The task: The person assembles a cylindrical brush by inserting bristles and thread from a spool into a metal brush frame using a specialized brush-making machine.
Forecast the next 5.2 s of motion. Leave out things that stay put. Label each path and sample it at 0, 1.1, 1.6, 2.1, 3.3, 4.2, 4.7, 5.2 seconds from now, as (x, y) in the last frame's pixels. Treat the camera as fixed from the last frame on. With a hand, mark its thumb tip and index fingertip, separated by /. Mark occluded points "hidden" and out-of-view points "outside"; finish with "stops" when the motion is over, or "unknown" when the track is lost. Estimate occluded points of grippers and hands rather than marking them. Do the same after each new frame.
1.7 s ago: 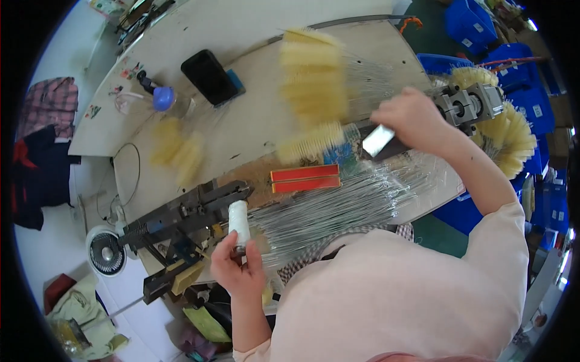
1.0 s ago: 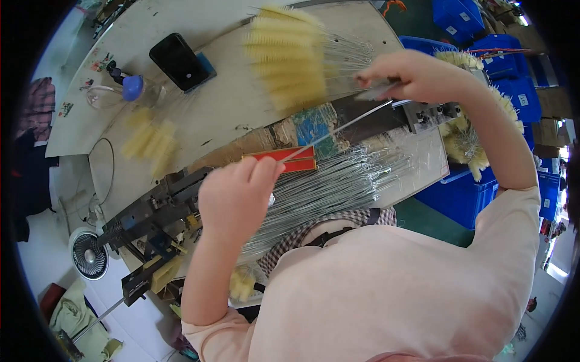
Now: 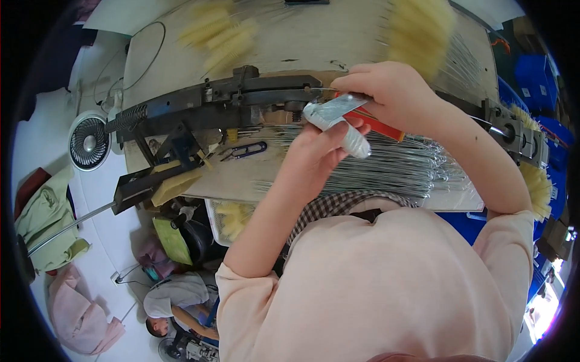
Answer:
flat metal scraper blade: (341, 106) (397, 118) (462, 125) (467, 94) (383, 94) (383, 85) (385, 87) (389, 103)
red and yellow tray: (376, 124) (373, 112) (423, 126) (441, 109) (372, 95) stops
white-wrapped clamp handle: (343, 133) (317, 127) (317, 127) (317, 127) hidden hidden hidden hidden
folded wire brush stem: (467, 115) (400, 98) stops
bunch of yellow bristles: hidden (209, 152) (241, 156) hidden (354, 100) (368, 97) stops
left hand: (343, 120)/(348, 112) (215, 156)/(234, 154) (239, 166)/(251, 168) (426, 105)/(427, 123) (297, 86)/(364, 85) (307, 78)/(363, 80) (306, 80)/(364, 83) (303, 79)/(360, 82)
right hand: (357, 101)/(344, 90) (412, 118)/(404, 99) (464, 137)/(461, 123) (470, 115)/(457, 103) (425, 112)/(412, 97) (423, 102)/(421, 100) (426, 103)/(420, 94) (427, 115)/(419, 105)

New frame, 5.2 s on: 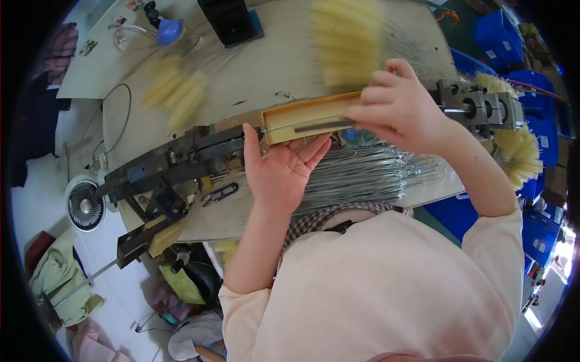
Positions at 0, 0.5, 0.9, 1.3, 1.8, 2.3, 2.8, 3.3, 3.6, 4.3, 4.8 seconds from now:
flat metal scraper blade: (324, 125) (317, 110) (377, 101) (342, 136) (318, 113) (347, 91) (356, 109) (356, 111) (370, 108) (404, 165) (416, 159)
red and yellow tray: (314, 119) (315, 120) (316, 118) (314, 117) (313, 119) (313, 120) (312, 118) (313, 117) (316, 131) (321, 138) (321, 138)
bunch of yellow bristles: (310, 123) (312, 124) (316, 121) (314, 120) (311, 123) (314, 122) (313, 121) (313, 120) (338, 115) stops
left hand: (244, 126)/(299, 110) (243, 126)/(303, 112) (241, 127)/(298, 111) (243, 127)/(299, 111) (244, 127)/(299, 110) (245, 128)/(295, 113) (248, 127)/(293, 109) (255, 122)/(299, 111) (268, 123)/(302, 117) (181, 258)/(184, 251) (163, 260)/(173, 256)
right hand: (366, 124)/(355, 117) (361, 111)/(352, 105) (390, 105)/(388, 96) (369, 145)/(352, 135) (356, 112)/(348, 105) (387, 109)/(382, 96) (386, 163)/(369, 119) (385, 161)/(369, 117) (390, 153)/(385, 111) (415, 171)/(411, 163) (416, 161)/(415, 155)

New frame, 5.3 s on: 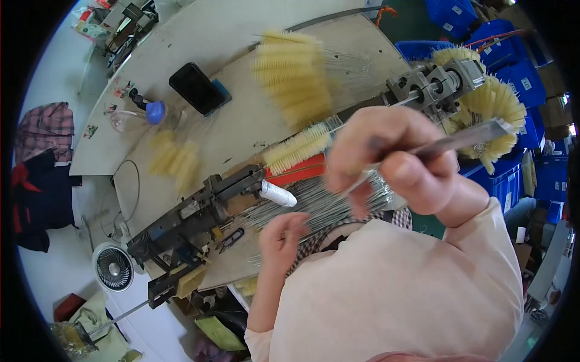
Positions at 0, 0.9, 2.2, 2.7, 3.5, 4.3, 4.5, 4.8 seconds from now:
flat metal scraper blade: (471, 137) (367, 125) (273, 182) (266, 179) (265, 180) (288, 221) (307, 205) (323, 160)
white-wrapped clamp handle: (278, 195) (249, 217) (273, 200) (269, 202) (263, 203) stops
folded wire brush stem: (333, 131) (332, 99) hidden hidden hidden hidden hidden hidden
bunch of yellow bristles: (297, 149) (296, 110) hidden hidden hidden hidden hidden hidden
folded wire brush stem: (362, 181) hidden (316, 138) (336, 130) (243, 179) (287, 155) stops
left hand: (299, 223)/(300, 211) (281, 228)/(249, 213) (248, 211)/(242, 205) (274, 190)/(278, 178) (281, 189)/(277, 179) (285, 193)/(264, 180) (272, 209)/(260, 198) (208, 256)/(221, 249)
right hand: (398, 170)/(354, 155) (376, 107)/(362, 104) (285, 161)/(281, 158) (274, 170)/(260, 168) (274, 167)/(259, 170) (293, 206)/(267, 194) (308, 192)/(277, 185) (337, 154)/(318, 141)

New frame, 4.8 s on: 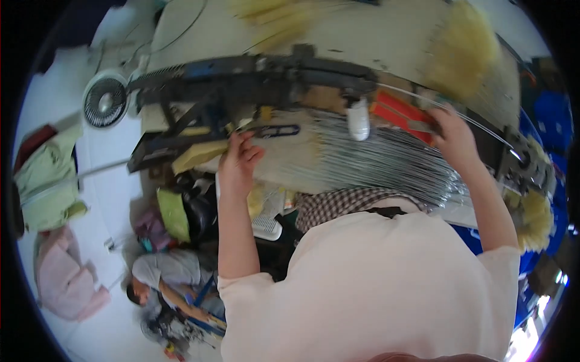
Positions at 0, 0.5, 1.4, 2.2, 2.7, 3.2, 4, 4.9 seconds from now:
flat metal scraper blade: (420, 127) (508, 108) (452, 97) (423, 99) (411, 87) (405, 92) (435, 124) (472, 93)
red and yellow tray: (403, 116) (460, 78) (424, 104) (422, 99) stops
bunch of yellow bristles: (232, 129) (440, 131) (398, 102) (408, 97) (405, 98) (406, 100) (414, 100) (413, 102)
left hand: (232, 135)/(249, 134) (435, 138)/(429, 155) (380, 74)/(410, 90) (357, 69)/(408, 82) (358, 70)/(405, 82) (356, 70)/(403, 84) (349, 72)/(399, 84) (355, 74)/(398, 85)
right hand: (435, 133)/(430, 107) (494, 118)/(492, 102) (450, 104)/(441, 96) (457, 115)/(450, 107) (451, 107)/(448, 103) (446, 113)/(440, 106) (466, 139)/(458, 130) (492, 125)/(493, 119)

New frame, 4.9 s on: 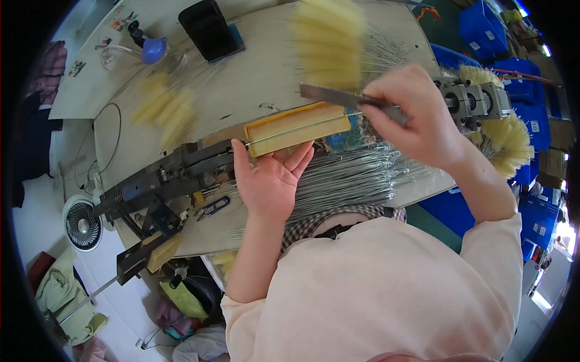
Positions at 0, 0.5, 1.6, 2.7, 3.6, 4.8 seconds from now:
flat metal scraper blade: (332, 96) (337, 114) (395, 156) (506, 120) (372, 126) (421, 100)
red and yellow tray: (297, 129) (296, 126) (305, 142) stops
white-wrapped clamp handle: hidden hidden (270, 166) (270, 166) (289, 162) (292, 181)
folded wire brush stem: (341, 117) (341, 117) (341, 117) (341, 117) (353, 114) hidden
bunch of yellow bristles: (298, 131) (297, 129) (311, 122) (311, 122) (315, 123) (338, 83)
folded wire brush stem: hidden hidden hidden (461, 127) (447, 181) (360, 133)
left hand: (232, 143)/(282, 123) (230, 144)/(275, 120) (264, 191)/(273, 175) (195, 228)/(202, 210) (316, 186)/(315, 158) (294, 165)/(284, 167)
right hand: (371, 111)/(371, 103) (375, 166)/(351, 124) (393, 162)/(390, 146) (483, 120)/(472, 117) (372, 126)/(360, 113) (422, 118)/(414, 111)

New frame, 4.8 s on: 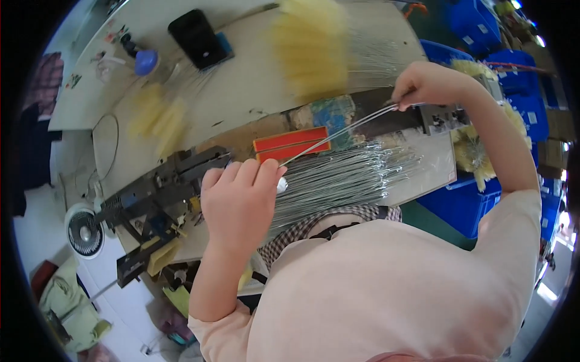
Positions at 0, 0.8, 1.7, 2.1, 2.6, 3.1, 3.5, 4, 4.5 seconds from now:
flat metal scraper blade: (404, 95) (255, 155) (315, 174) (312, 141) (341, 62) (306, 108) (305, 106) (263, 137) (289, 128)
red and yellow tray: (292, 146) (292, 146) (292, 146) (306, 151) (291, 81) (290, 130) (290, 132) (282, 134) (286, 132)
white-wrapped clamp handle: (279, 185) (267, 178) (240, 182) (240, 182) (240, 182) (240, 182) hidden hidden hidden
folded wire brush stem: (340, 133) (355, 112) (292, 129) stops
bunch of yellow bristles: hidden hidden hidden (188, 231) (349, 107) (267, 141) (264, 147) (262, 144) (279, 137)
left hand: (278, 169)/(268, 172) (254, 170)/(265, 150) (221, 204)/(230, 200) (185, 235)/(195, 234) (345, 113)/(351, 131) (263, 152)/(284, 158) (225, 146)/(271, 127) (218, 153)/(273, 125) (217, 151)/(269, 124)
right hand: (407, 113)/(399, 107) (267, 145)/(252, 140) (309, 162)/(283, 153) (328, 139)/(319, 130) (338, 93)/(334, 85) (316, 117)/(305, 109) (323, 111)/(318, 101) (305, 132)/(290, 129) (331, 118)/(317, 116)

